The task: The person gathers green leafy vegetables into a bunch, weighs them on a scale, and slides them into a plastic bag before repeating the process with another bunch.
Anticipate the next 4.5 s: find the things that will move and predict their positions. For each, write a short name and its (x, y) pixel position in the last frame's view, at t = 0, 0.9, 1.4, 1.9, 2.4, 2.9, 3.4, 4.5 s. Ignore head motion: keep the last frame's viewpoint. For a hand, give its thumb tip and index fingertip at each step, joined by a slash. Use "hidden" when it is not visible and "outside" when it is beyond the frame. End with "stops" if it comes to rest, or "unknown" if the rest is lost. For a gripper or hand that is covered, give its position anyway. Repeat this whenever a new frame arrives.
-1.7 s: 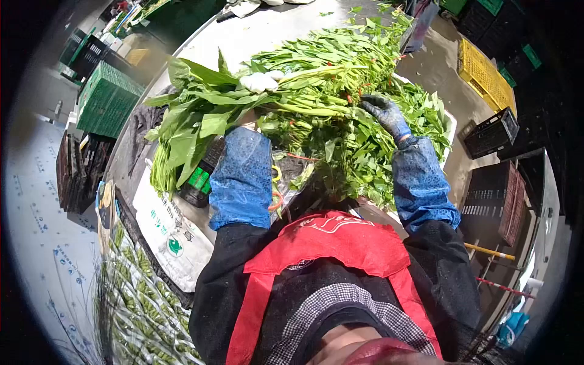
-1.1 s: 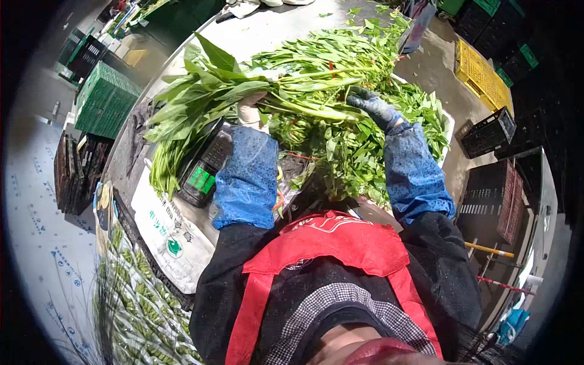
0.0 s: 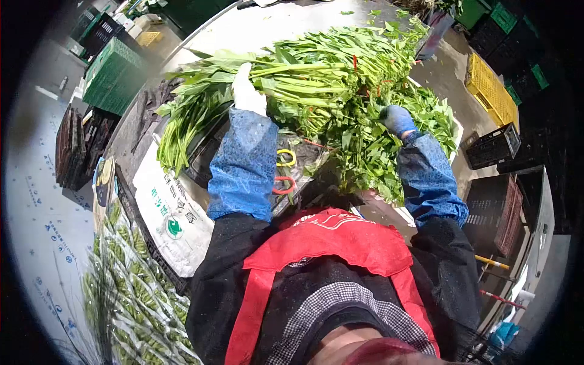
bunch of water spinach: (260, 80) (273, 93) (266, 111) (195, 87) (183, 108) (187, 110) (184, 111) (181, 110)
small sprig of water spinach: hidden hidden hidden (287, 65) (285, 62) (281, 77) (282, 75) (270, 76)
left hand: (253, 66)/(254, 60) (281, 129)/(274, 115) (264, 138)/(265, 132) (201, 121)/(200, 112) (173, 139)/(153, 117) (173, 139)/(154, 119) (273, 109)/(266, 99) (168, 138)/(145, 121)
right hand: (379, 124)/(381, 115) (290, 121)/(272, 112) (278, 126)/(277, 125) (282, 98)/(283, 92) (280, 87)/(281, 81) (282, 94)/(276, 92) (278, 96)/(275, 93) (252, 112)/(254, 112)

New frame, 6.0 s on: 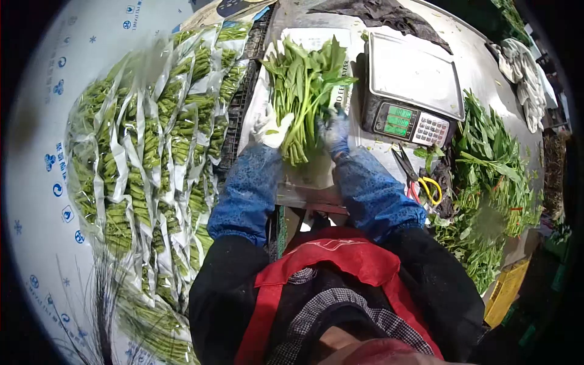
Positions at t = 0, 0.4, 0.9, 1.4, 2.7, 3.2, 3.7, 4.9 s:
bunch of water spinach: (304, 91) (303, 104) (320, 78) (340, 59) hidden hidden hidden hidden
white printed sack sheet: (333, 100) (328, 125) (312, 111) (300, 126) (374, 217) (384, 221) (369, 181) (358, 201)
clear plastic bag: hidden hidden (331, 164) (331, 164) (319, 137) (324, 136) (310, 149) (354, 214)
left hand: (290, 119)/(265, 105) (258, 122)/(243, 118) (314, 138)/(311, 127) (334, 172)/(337, 151) (324, 167)/(328, 162) (357, 182)/(356, 178) (368, 201)/(349, 179) (277, 58)/(282, 68)
right hand: (320, 118)/(327, 107) (343, 116)/(347, 115) (317, 121)/(312, 108) (308, 95)/(300, 94) (398, 238)/(398, 213) (397, 221)/(404, 196) (385, 181)/(397, 154) (473, 176)/(458, 116)

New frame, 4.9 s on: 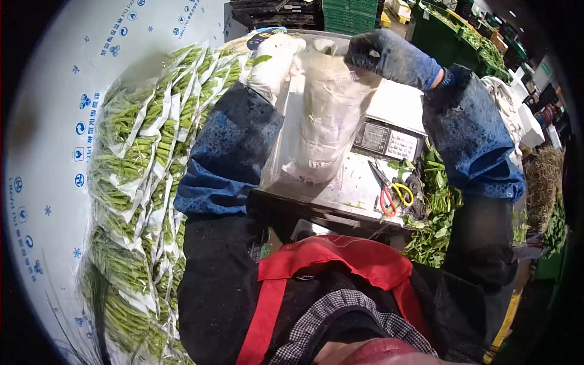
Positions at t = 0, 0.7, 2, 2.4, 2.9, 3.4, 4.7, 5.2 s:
bunch of water spinach: hidden (329, 127) (368, 135) (379, 141) (365, 133) (349, 116) (298, 163) (154, 226)
white printed sack sheet: (327, 114) (350, 53) hidden hidden hidden hidden (326, 123) (326, 123)
clear plastic bag: (324, 119) (329, 123) (369, 130) (381, 134) (365, 130) (347, 113) (297, 168) (156, 218)
left hand: (298, 42)/(298, 47) (309, 53)/(314, 51) (374, 67)/(370, 68) (397, 78)/(383, 83) (368, 58)/(365, 65) (322, 35)/(337, 36) (285, 206)/(272, 194) (173, 261)/(143, 248)
right hand: (355, 60)/(349, 50) (382, 97)/(380, 88) (401, 66)/(399, 63) (417, 77)/(411, 72) (507, 110)/(502, 101) (424, 124)/(424, 96) (329, 175)/(328, 174) (192, 155)/(176, 149)

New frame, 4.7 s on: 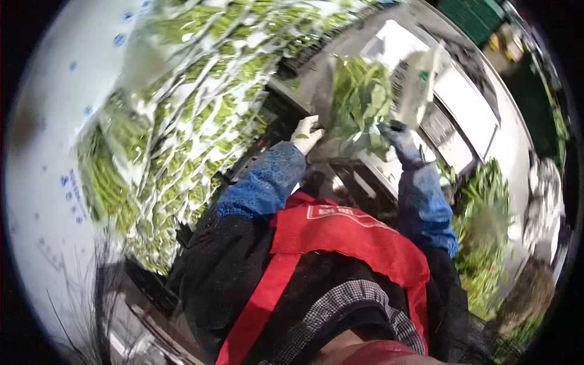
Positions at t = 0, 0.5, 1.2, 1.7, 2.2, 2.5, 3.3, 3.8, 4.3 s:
bunch of water spinach: (358, 100) (167, 81) (215, 25) hidden hidden hidden hidden hidden hidden
white printed sack sheet: (412, 87) (412, 87) (412, 87) (398, 84) (423, 104) stops
clear plastic bag: (354, 105) (167, 81) (215, 25) hidden hidden hidden hidden hidden hidden
small sprig of water spinach: hidden hidden hidden (499, 211) (500, 223) (495, 227) (481, 132) stops
left hand: (321, 136)/(314, 117) (170, 130)/(147, 108) (231, 35)/(225, 13) (385, 89)/(386, 85) (480, 196)/(490, 193) (479, 208)/(485, 203) (458, 114)/(470, 108) (505, 239)/(517, 242) (481, 284)/(489, 280)
right hand: (383, 130)/(381, 128) (253, 24)/(237, 14) (421, 111)/(449, 110) (414, 153)/(414, 149) (436, 255)/(439, 252) (428, 292)/(447, 288) (485, 285)/(483, 288) (482, 278)/(479, 280) (483, 284)/(485, 283)

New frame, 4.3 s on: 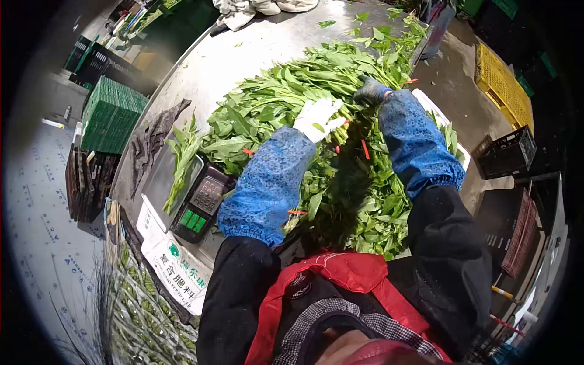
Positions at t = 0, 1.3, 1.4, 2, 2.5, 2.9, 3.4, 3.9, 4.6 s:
bunch of water spinach: (306, 91) (350, 89) (331, 107) (304, 116) (310, 113) (318, 112) (319, 123) (316, 108) (292, 150)
left hand: (342, 124)/(338, 103) (323, 88)/(345, 84) (314, 91)/(345, 88) (309, 104)/(319, 90) (312, 110)/(327, 96) (350, 116)/(354, 117) (334, 142)/(347, 127) (330, 117)/(338, 106) (299, 156)/(306, 144)
right hand: (353, 100)/(355, 87) (382, 163)/(397, 121) (375, 176)/(388, 131) (382, 190)/(376, 179) (385, 152)/(385, 141) (348, 177)/(380, 129) (352, 190)/(349, 159) (382, 165)/(378, 151) (348, 157)/(361, 162)

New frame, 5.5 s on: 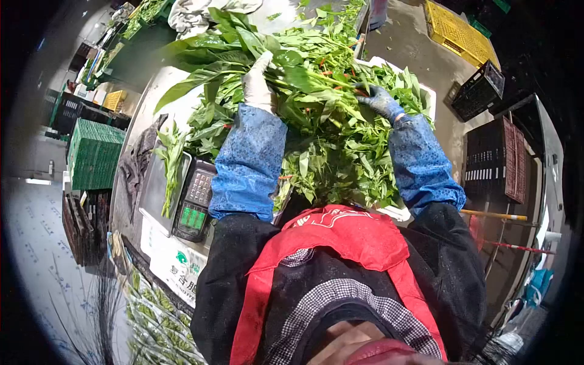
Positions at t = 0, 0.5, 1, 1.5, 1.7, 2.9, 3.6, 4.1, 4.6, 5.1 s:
bunch of water spinach: (265, 68) (255, 70) (318, 36) (254, 65) (253, 66) (248, 74) (240, 87) (236, 97) (253, 96) (252, 93)
left hand: (267, 53)/(271, 51) (256, 53)/(255, 57) (295, 53)/(303, 48) (285, 67)/(291, 64) (279, 69)/(286, 63) (267, 66)/(270, 70) (241, 71)/(253, 66) (217, 78)/(226, 74) (232, 79)/(243, 75) (230, 78)/(240, 73)
right hand: (358, 100)/(357, 85) (358, 106)/(350, 95) (324, 88)/(321, 63) (316, 107)/(306, 75) (317, 114)/(306, 97) (312, 114)/(318, 85) (323, 111)/(325, 83) (342, 117)/(350, 85) (335, 112)/(338, 104) (319, 114)/(330, 94)

